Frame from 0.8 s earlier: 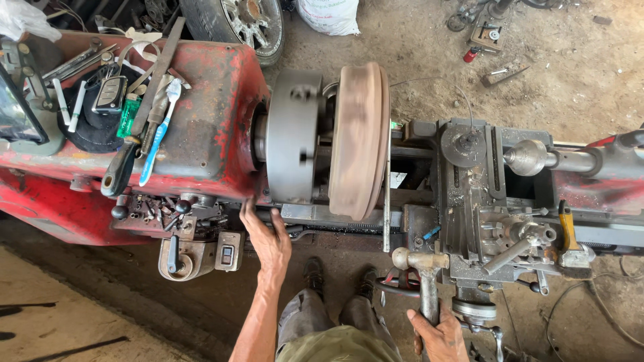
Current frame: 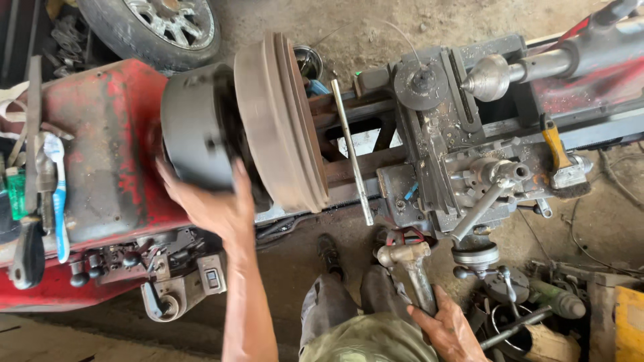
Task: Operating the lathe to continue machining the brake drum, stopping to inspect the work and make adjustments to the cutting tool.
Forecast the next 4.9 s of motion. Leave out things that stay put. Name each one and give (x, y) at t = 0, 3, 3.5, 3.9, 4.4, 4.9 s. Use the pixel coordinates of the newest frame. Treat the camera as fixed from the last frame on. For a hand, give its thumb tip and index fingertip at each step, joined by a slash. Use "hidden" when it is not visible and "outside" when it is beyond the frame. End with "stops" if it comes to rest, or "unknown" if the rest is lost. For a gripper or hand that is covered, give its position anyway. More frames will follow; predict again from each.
ball-peen hammer: (419, 277) (325, 270) (279, 120) (233, 118) (323, 188) (493, 237)
round steel lathe chuck: (201, 129) (213, 147) stops
left hand: (238, 162)/(158, 164) (88, 270)/(77, 271) (86, 262)/(80, 273) (70, 260)/(60, 275) (131, 303)/(116, 308) (227, 287)/(216, 280)
right hand: (410, 308)/(423, 307) (316, 295)/(318, 276) (244, 83)/(248, 80) (210, 133)/(237, 135) (311, 208)/(310, 184) (475, 278)/(464, 260)

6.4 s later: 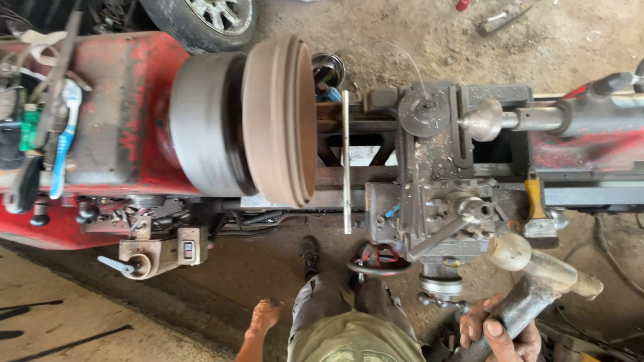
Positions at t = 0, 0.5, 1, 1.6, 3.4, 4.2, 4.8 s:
ball-peen hammer: (523, 300) (558, 283) (539, 241) (531, 245) (521, 241) stops
yellow-handled paintbrush: (536, 209) (536, 209) (536, 209) (536, 209) (536, 209) (545, 220) (563, 215)
long steel rod: (346, 162) (346, 162) (346, 162) (346, 162) (346, 162) (346, 152) (362, 145)
left hand: (286, 301)/(279, 305) (317, 286)/(310, 287) (310, 290)/(300, 292) (308, 294)/(302, 295) (295, 220)/(291, 213) (353, 208)/(344, 202) (384, 200)/(378, 192)
right hand: (492, 327)/(488, 310) (525, 296)/(528, 288) (525, 254)/(522, 251) (517, 245)/(518, 258) (588, 351)/(582, 353) (552, 237)/(560, 231) (564, 232)/(587, 222)

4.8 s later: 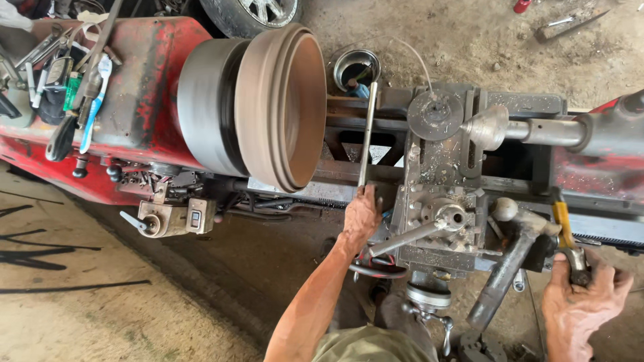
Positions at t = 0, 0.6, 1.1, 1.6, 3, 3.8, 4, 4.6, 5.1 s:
yellow-handled paintbrush: (567, 239) (364, 339) (322, 217) (302, 221) (287, 213) (211, 235) (104, 129) (108, 85) (108, 85)
long steel rod: (367, 141) (362, 153) stops
left hand: (377, 197)/(373, 188) (390, 322)/(400, 312) (338, 207)/(334, 197) (319, 207)/(315, 198) (289, 199)/(287, 203) (210, 245)/(208, 237) (95, 145)/(88, 115) (78, 149)/(89, 145) (145, 211)/(120, 222)
right hand: (562, 257)/(588, 251) (407, 333)/(393, 330) (377, 314)/(375, 294) (372, 321)/(372, 301) (365, 329)/(364, 316) (366, 314)/(373, 295) (361, 290)/(376, 270) (349, 267)/(373, 257) (345, 266)/(352, 252)

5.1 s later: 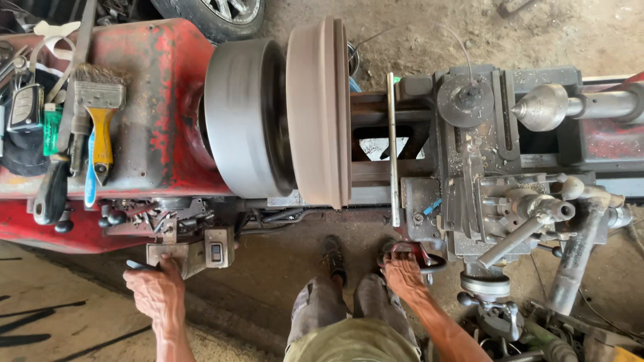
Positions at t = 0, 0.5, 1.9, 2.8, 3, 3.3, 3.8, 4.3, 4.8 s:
blue-grey switch lever: (141, 266) (153, 259) (158, 264) stops
gear lever with black ball knob: (116, 217) (116, 217) (116, 217) (133, 210) (139, 206) (141, 205) (145, 206) stops
left hand: (162, 255)/(134, 274) (169, 259)/(135, 257) (182, 218)/(150, 216) (160, 205)/(137, 215) (164, 204)/(151, 212) (164, 204)/(150, 213) (163, 203)/(153, 213) stops
right hand: (384, 268)/(387, 252) (381, 264)/(384, 255) (382, 260)/(385, 252) (403, 304)/(403, 280) (411, 305)/(412, 280) (463, 304)/(470, 282) (578, 264)/(612, 276) (567, 255)/(597, 273) (558, 250)/(557, 268)

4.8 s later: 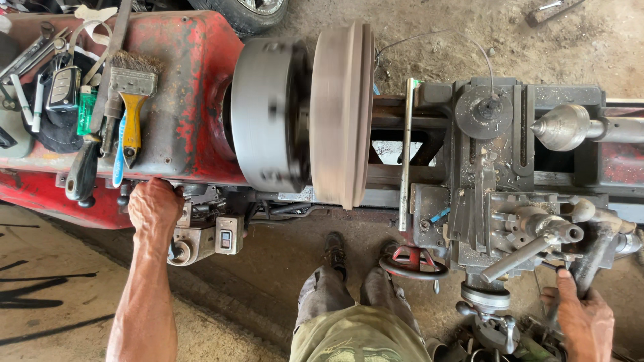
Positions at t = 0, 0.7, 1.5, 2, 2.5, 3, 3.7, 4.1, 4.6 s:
ball-peen hammer: (592, 259) (598, 340) (517, 135) (481, 101) (433, 82) (407, 77) (495, 86) (407, 99) (404, 161)
left hand: (183, 189)/(171, 199) (243, 31)/(235, 32) outside outside/(275, 15) (302, 40)/(260, 30) (299, 58)/(260, 46) (293, 63)/(254, 40) (294, 65)/(256, 42) (292, 71)/(246, 43)
right hand: (561, 268)/(559, 286) (603, 317)/(599, 322) (488, 170)/(470, 159) (469, 117)/(445, 122) (426, 93)/(414, 106) (397, 86)/(385, 101) (487, 83)/(461, 87) (397, 106)/(390, 122) (394, 168)/(392, 183)

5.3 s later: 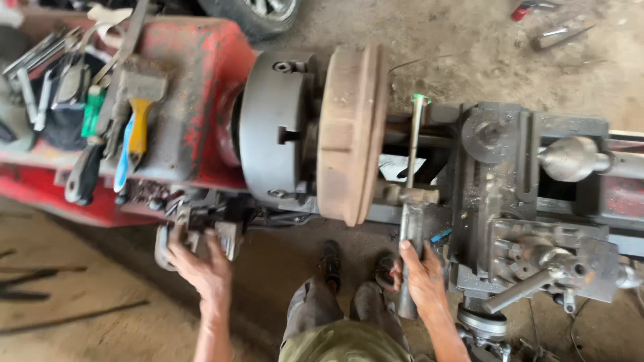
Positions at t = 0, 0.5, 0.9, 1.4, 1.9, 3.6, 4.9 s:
ball-peen hammer: (412, 233) (422, 267) (424, 275) (435, 278) (444, 291) hidden hidden
rusty brake drum: (351, 134) (351, 134) (351, 134) (351, 134) (351, 134) (351, 134) (362, 125)
round steel lathe chuck: (276, 126) (276, 126) (276, 126) (276, 126) (276, 126) (276, 126) (288, 118)
blue-grey switch lever: (164, 246) (162, 240) (146, 248) stops
gear lever with black ball knob: (157, 203) (157, 203) (164, 194) (154, 191) (144, 188) (144, 188) hidden
left hand: (208, 229)/(180, 224) (149, 236)/(125, 222) (175, 190)/(169, 187) (148, 189)/(147, 180) (241, 247)/(229, 234) (162, 193)/(122, 190) (286, 34)/(288, 36)
right hand: (402, 242)/(402, 248) (414, 285)/(412, 279) (414, 293)/(413, 298) (425, 293)/(419, 297) (434, 309)/(432, 316) unknown

